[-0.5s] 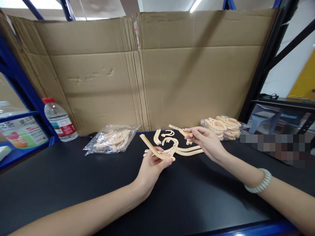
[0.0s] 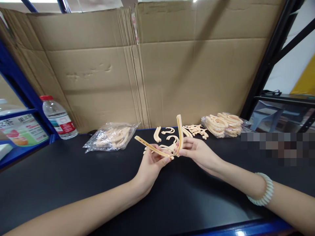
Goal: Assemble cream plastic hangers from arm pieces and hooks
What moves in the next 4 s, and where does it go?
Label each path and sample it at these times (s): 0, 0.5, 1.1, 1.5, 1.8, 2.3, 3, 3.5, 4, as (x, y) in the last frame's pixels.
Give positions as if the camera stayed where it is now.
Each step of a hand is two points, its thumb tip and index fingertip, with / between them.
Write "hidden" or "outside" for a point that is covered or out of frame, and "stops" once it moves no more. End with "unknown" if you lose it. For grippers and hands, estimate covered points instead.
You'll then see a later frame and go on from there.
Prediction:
cream hanger arm with hook: (157, 151) (158, 151) (157, 153) (157, 149) (161, 139) (164, 159) (165, 154) stops
cream curved hanger arm: (181, 135) (181, 141) (182, 143) (188, 140) (191, 138) (190, 156) (189, 153) (189, 152) (191, 151)
left hand: (173, 158)/(160, 150) (173, 161)/(160, 150) (174, 159)/(160, 153) (170, 151)/(158, 148) (155, 137)/(151, 135) (154, 160)/(151, 157) (156, 156)/(159, 151) stops
right hand: (177, 152)/(176, 145) (175, 158)/(174, 151) (173, 161)/(177, 155) (180, 150)/(183, 144) (194, 141)/(195, 138) (197, 156)/(198, 153) (197, 152)/(193, 147) (196, 150)/(192, 146) (199, 143)/(198, 142)

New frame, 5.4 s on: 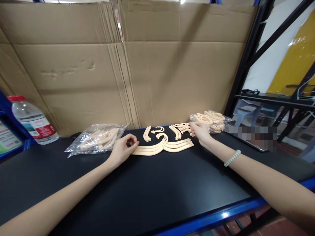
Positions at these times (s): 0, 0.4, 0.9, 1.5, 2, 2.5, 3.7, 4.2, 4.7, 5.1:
cream curved hanger arm: (145, 134) (145, 134) (145, 134) (145, 134) (145, 134) (145, 134) (142, 132) (142, 129) (149, 147) (145, 151)
cream plastic hanger hook: (160, 128) (160, 128) (160, 128) (160, 128) (160, 128) (160, 128) (156, 121) (168, 121) (169, 139) (170, 138)
left hand: (138, 143)/(135, 144) (139, 141)/(134, 143) (138, 140)/(137, 140) (137, 139)/(137, 139) (134, 138)/(137, 136) (131, 135)/(136, 136) (144, 134)/(141, 131) (146, 129)/(145, 129) (156, 149)/(150, 148) (158, 152)/(154, 151)

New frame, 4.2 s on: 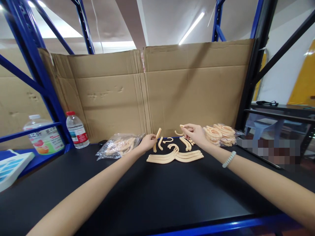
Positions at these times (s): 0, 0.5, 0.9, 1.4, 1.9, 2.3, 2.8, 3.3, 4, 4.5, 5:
cream curved hanger arm: (157, 138) (164, 154) (160, 157) (163, 159) (162, 159) (164, 164) (164, 161) (162, 155) (161, 155) (158, 155) (158, 155)
cream plastic hanger hook: (179, 132) (180, 147) (181, 147) (179, 143) (179, 144) (179, 146) (182, 146) (181, 143) (174, 146) stops
cream curved hanger arm: (186, 143) (186, 143) (186, 143) (186, 143) (186, 143) (186, 143) (186, 143) (186, 142) (186, 140) (186, 141) (172, 141)
left hand: (160, 138)/(159, 138) (170, 155)/(164, 154) (171, 158)/(168, 157) (172, 160)/(168, 160) (172, 160)/(168, 162) (173, 162)/(170, 164) (174, 161)/(171, 164) (172, 155)/(168, 157) (174, 160)/(166, 155) (172, 158)/(163, 155) (172, 159)/(163, 155)
right hand: (181, 127)/(180, 130) (181, 145)/(179, 146) (179, 152)/(180, 150) (178, 152)/(178, 156) (179, 153)/(179, 156) (177, 155)/(180, 158) (176, 155)/(182, 157) (175, 153)/(179, 156) (183, 143)/(179, 143) (185, 138)/(183, 139) (183, 141)/(181, 143)

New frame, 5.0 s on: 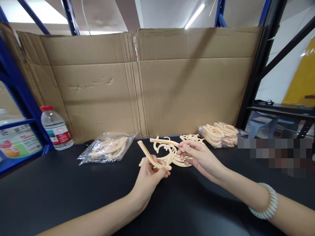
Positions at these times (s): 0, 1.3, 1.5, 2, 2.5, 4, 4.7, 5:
cream curved hanger arm: (152, 160) (151, 161) (151, 162) (152, 147) (156, 170) (156, 166) stops
cream plastic hanger hook: (171, 151) (166, 152) (164, 152) (170, 137) (172, 152) (171, 149) stops
cream curved hanger arm: (169, 142) (178, 150) (181, 150) (188, 150) (190, 168) (187, 163) stops
left hand: (169, 167)/(158, 161) (173, 170)/(160, 166) (173, 168)/(159, 164) (151, 147)/(148, 146) (150, 170)/(146, 169) (146, 151)/(142, 156) (143, 154)/(145, 153) (144, 154)/(143, 156)
right hand: (183, 145)/(180, 147) (172, 170)/(175, 167) (171, 168)/(176, 166) (192, 153)/(191, 150) (195, 169)/(198, 166) (195, 135)/(204, 141) stops

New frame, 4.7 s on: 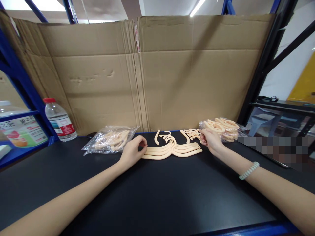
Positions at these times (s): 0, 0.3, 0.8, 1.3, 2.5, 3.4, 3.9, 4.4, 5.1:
cream curved hanger arm: (156, 138) (156, 138) (156, 138) (156, 138) (156, 138) (154, 136) (159, 139) (157, 153) (159, 154)
cream plastic hanger hook: (166, 133) (166, 133) (166, 133) (166, 133) (166, 133) (162, 127) (180, 132) (182, 138) (179, 141)
left hand: (144, 146)/(146, 146) (145, 146)/(144, 148) (147, 145)/(146, 147) (148, 144)/(142, 148) (145, 138)/(138, 147) (155, 135)/(153, 133) (160, 144)/(159, 140) (165, 156)/(159, 154) (165, 157)/(161, 155)
right hand: (197, 130)/(205, 134) (197, 130)/(206, 134) (198, 130)/(205, 134) (199, 130)/(205, 135) (187, 128)/(190, 131) (157, 128)/(158, 126) (174, 136)/(177, 134) (179, 148)/(185, 145) (176, 151)/(176, 155)

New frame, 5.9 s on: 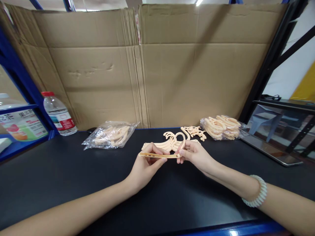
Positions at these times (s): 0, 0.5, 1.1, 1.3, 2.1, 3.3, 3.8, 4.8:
cream curved hanger arm: (159, 156) (158, 153) (157, 150) (156, 150) (154, 150) (153, 150) (154, 150) (153, 139)
cream plastic hanger hook: (181, 140) (182, 140) (174, 143) (172, 142) (170, 141) (169, 148) (166, 149) (173, 127)
cream curved hanger arm: (187, 133) (187, 133) (187, 133) (188, 132) (189, 125) (176, 143) (177, 144) (189, 142)
left hand: (167, 157)/(160, 158) (168, 155)/(164, 153) (175, 161)/(166, 155) (174, 158)/(165, 154) (172, 158)/(162, 152) (173, 161)/(164, 156) (174, 161)/(163, 155) (151, 137)/(146, 138)
right hand: (175, 151)/(179, 152) (174, 152)/(179, 152) (172, 153)/(171, 154) (185, 135)/(180, 134) (192, 124)/(189, 123) (172, 158)/(172, 155) (173, 161)/(173, 157) (191, 146)/(192, 143)

